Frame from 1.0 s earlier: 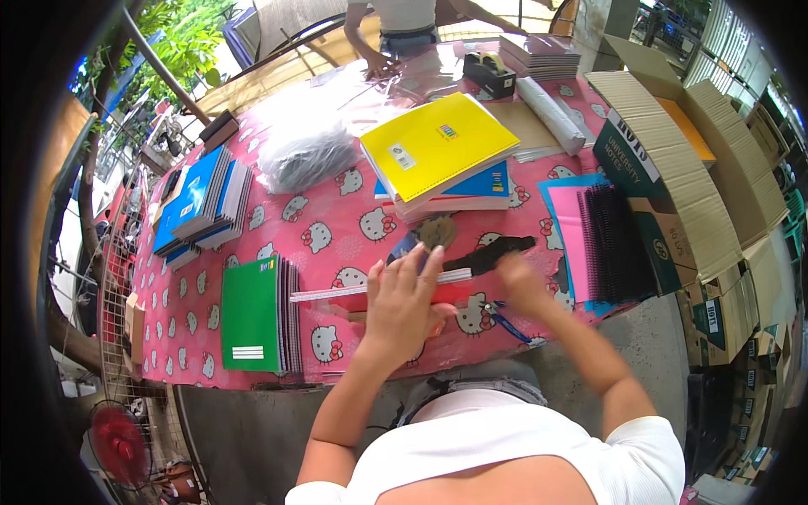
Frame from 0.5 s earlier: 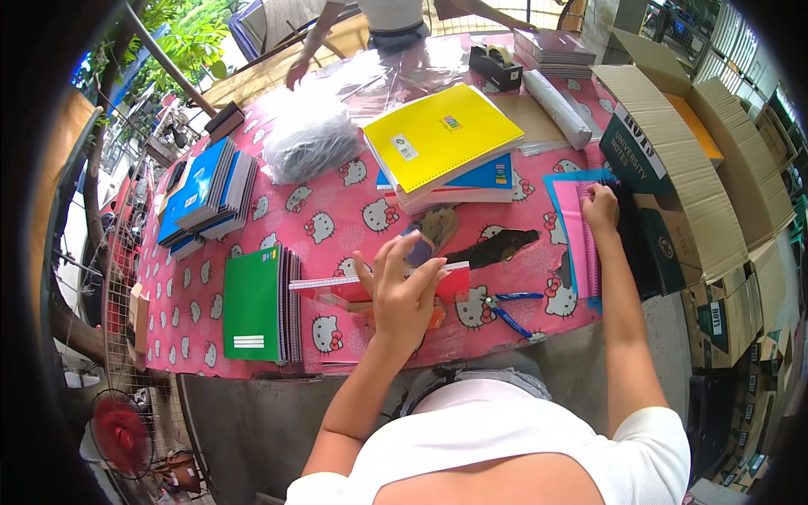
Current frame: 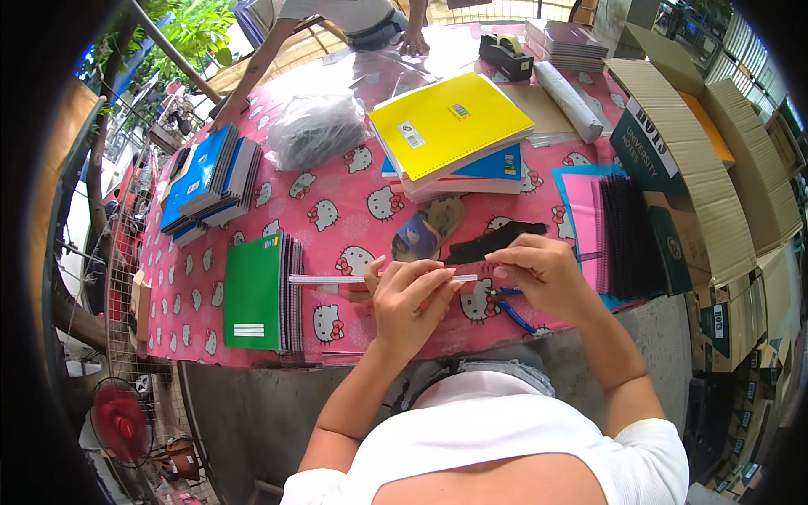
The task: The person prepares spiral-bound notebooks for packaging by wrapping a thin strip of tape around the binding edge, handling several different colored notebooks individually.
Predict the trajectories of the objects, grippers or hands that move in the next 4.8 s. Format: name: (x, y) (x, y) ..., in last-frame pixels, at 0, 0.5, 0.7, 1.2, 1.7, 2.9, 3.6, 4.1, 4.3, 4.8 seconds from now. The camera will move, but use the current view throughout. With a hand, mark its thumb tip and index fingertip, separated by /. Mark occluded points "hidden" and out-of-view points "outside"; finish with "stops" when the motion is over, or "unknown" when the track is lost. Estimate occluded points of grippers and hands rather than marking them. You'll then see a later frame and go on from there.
red notebook: (379, 280) (386, 303) (384, 301) (381, 282) (382, 280) (376, 289) (383, 297) (391, 282) stops
black spiral coil: (568, 259) (566, 259) (558, 256) (550, 302) hidden hidden (511, 269) stops
blue and olive slipper: (427, 229) (427, 229) (427, 229) (427, 229) (427, 229) (427, 229) (426, 215) (473, 228) (460, 231) (443, 212)
left hand: (455, 284)/(449, 273) (456, 328)/(453, 314) (456, 320)/(452, 306) (456, 283)/(451, 267) (452, 280)/(445, 266) (461, 283)/(444, 261) (458, 291)/(431, 274) (451, 280)/(419, 247) (436, 282)/(409, 252) (397, 279)/(371, 267)
right hand: (501, 269)/(490, 258) (498, 301)/(475, 300) (505, 303)/(481, 300) (497, 277)/(481, 266) (485, 270)/(481, 254) (470, 279)/(471, 262) (455, 232)/(455, 209) (492, 236)/(479, 213) (482, 239)/(459, 212) (456, 250)/(432, 222)

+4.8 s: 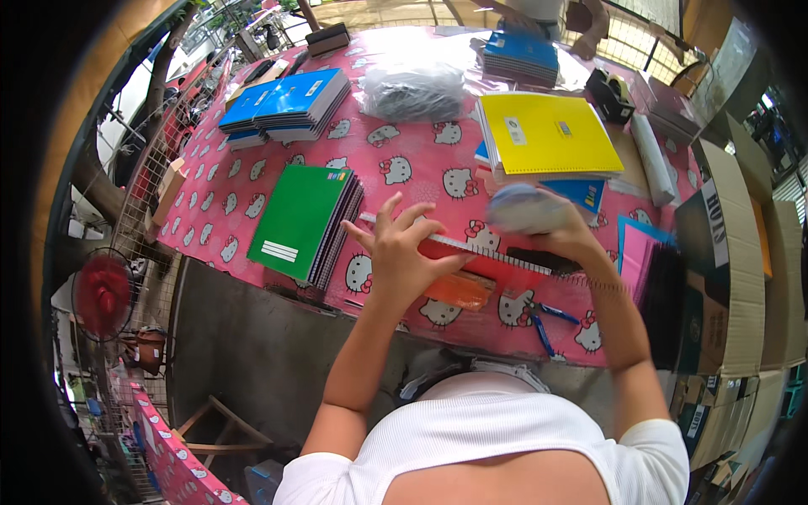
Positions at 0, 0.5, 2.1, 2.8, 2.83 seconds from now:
red notebook: (460, 258) (463, 258) (466, 250) (519, 250) (523, 251)
black spiral coil: (578, 279) (515, 263) (450, 240) (524, 235) (528, 236)
blue and olive slipper: (530, 211) (531, 206) (509, 213) (520, 222) (520, 222)
blue-handled pliers: (543, 319) (543, 319) (543, 319) (513, 303) (517, 301)
left hand: (464, 254)/(444, 233) (448, 253)/(426, 232) (383, 220)/(381, 205) (480, 249)/(480, 236) (486, 253)/(488, 239)
right hand: (524, 250)/(512, 216) (497, 240)/(480, 201) (512, 232)/(520, 198) (508, 326)/(530, 283) (506, 322)/(529, 277)

